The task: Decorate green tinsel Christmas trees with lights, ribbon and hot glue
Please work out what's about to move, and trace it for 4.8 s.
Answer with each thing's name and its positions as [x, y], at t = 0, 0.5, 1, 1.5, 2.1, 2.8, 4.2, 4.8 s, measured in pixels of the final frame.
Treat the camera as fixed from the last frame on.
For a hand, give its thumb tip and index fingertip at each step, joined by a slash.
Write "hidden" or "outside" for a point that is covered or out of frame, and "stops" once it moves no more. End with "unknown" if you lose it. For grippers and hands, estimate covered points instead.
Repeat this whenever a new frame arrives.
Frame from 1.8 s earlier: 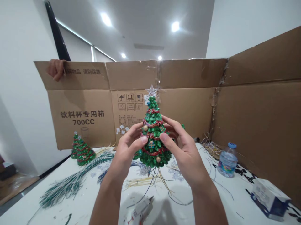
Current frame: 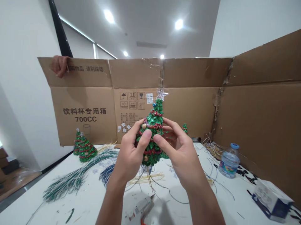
green Christmas tree with clear star: [152, 134] [148, 134] [165, 133] [165, 132] [158, 132] [104, 129] [103, 129] [101, 129]
left hand: [149, 128]/[153, 119] [137, 122]/[145, 123] [154, 127]/[161, 121] [159, 126]/[164, 115] [146, 125]/[159, 121] [88, 124]/[103, 117] [88, 125]/[97, 126] [89, 127]/[93, 127]
right hand: [153, 134]/[157, 119] [161, 129]/[160, 122] [182, 125]/[176, 125] [183, 127]/[176, 127] [175, 130]/[168, 127] [190, 123]/[186, 126] [155, 174]/[155, 171] [158, 148]/[157, 145]

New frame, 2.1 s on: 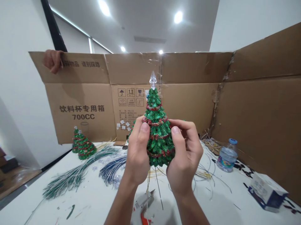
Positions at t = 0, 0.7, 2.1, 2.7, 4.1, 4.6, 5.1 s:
green Christmas tree with clear star: [157, 128] [100, 126] [100, 126] [98, 126] [138, 128] [155, 126] [156, 127]
yellow and white LED wire: hidden hidden hidden hidden [185, 101] [233, 101] [227, 137]
left hand: [145, 121]/[158, 117] [83, 121]/[99, 114] [83, 122]/[93, 123] [84, 124]/[89, 124] [124, 118]/[135, 122] [152, 127]/[151, 122] [155, 127]/[155, 124]
right hand: [175, 126]/[168, 123] [190, 119]/[185, 123] [155, 170]/[155, 167] [157, 145]/[156, 142] [176, 127]/[178, 129] [178, 127]/[180, 125] [174, 131]/[176, 130]

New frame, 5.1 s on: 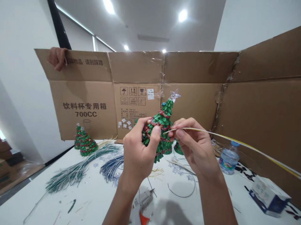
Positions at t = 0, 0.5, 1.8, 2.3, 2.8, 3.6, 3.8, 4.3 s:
green Christmas tree with clear star: [158, 126] [158, 128] [154, 126] [152, 126] [149, 128] [152, 129] stops
yellow and white LED wire: [230, 139] [216, 142] [205, 161] [193, 164] [194, 164] [219, 143] [214, 133] [196, 137]
left hand: [157, 126]/[157, 123] [155, 125]/[156, 124] [152, 123]/[153, 122] [151, 125]/[151, 123] [146, 124]/[147, 123] [150, 126]/[151, 125] [152, 127]/[152, 126] [152, 126]/[152, 126]
right hand: [176, 131]/[178, 130] [173, 130]/[175, 128] [165, 138]/[165, 137] [158, 139]/[156, 137] [158, 139]/[159, 133] [167, 135]/[167, 133] [164, 133]/[165, 132] [163, 138]/[165, 131]

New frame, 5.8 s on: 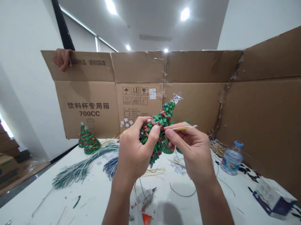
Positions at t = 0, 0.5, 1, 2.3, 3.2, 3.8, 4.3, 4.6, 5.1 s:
green Christmas tree with clear star: [157, 128] [157, 128] [157, 127] [154, 124] [163, 122] stops
yellow and white LED wire: [181, 128] [165, 130] [164, 130] hidden hidden hidden hidden hidden hidden
left hand: [157, 125]/[157, 124] [156, 125]/[156, 125] [157, 125]/[156, 124] [154, 124]/[149, 119] [167, 123]/[158, 117] [162, 123]/[156, 120] [163, 123]/[158, 121] stops
right hand: [166, 130]/[166, 131] [168, 133]/[170, 132] [169, 132]/[167, 130] [165, 131]/[163, 133] [172, 126]/[171, 127] [174, 129]/[169, 130] [175, 128]/[170, 128] [173, 129]/[170, 127] [172, 128]/[171, 126]

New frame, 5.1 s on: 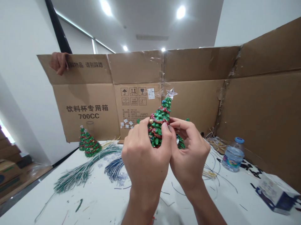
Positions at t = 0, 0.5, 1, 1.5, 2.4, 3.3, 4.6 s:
green Christmas tree with clear star: [159, 124] [155, 123] [154, 123] [154, 123] [155, 124] [155, 125] [150, 125]
left hand: [162, 124]/[155, 121] [158, 122]/[151, 120] [156, 122]/[151, 120] [155, 123]/[151, 120] [154, 124]/[152, 120] [153, 122]/[151, 121] [145, 119]/[146, 122]
right hand: [170, 128]/[168, 126] [169, 127]/[164, 128] [168, 129]/[163, 131] [165, 130]/[163, 129] [166, 131]/[164, 134] [169, 130]/[162, 132] [178, 127]/[175, 133]

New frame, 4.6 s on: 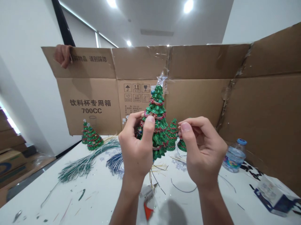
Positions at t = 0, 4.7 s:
green Christmas tree with clear star: [155, 121] [59, 125]
white hot glue gun with orange trigger: [147, 199] [144, 210]
left hand: [150, 115]/[151, 118] [36, 109]/[50, 110]
right hand: [184, 124]/[180, 131] [147, 214]/[147, 208]

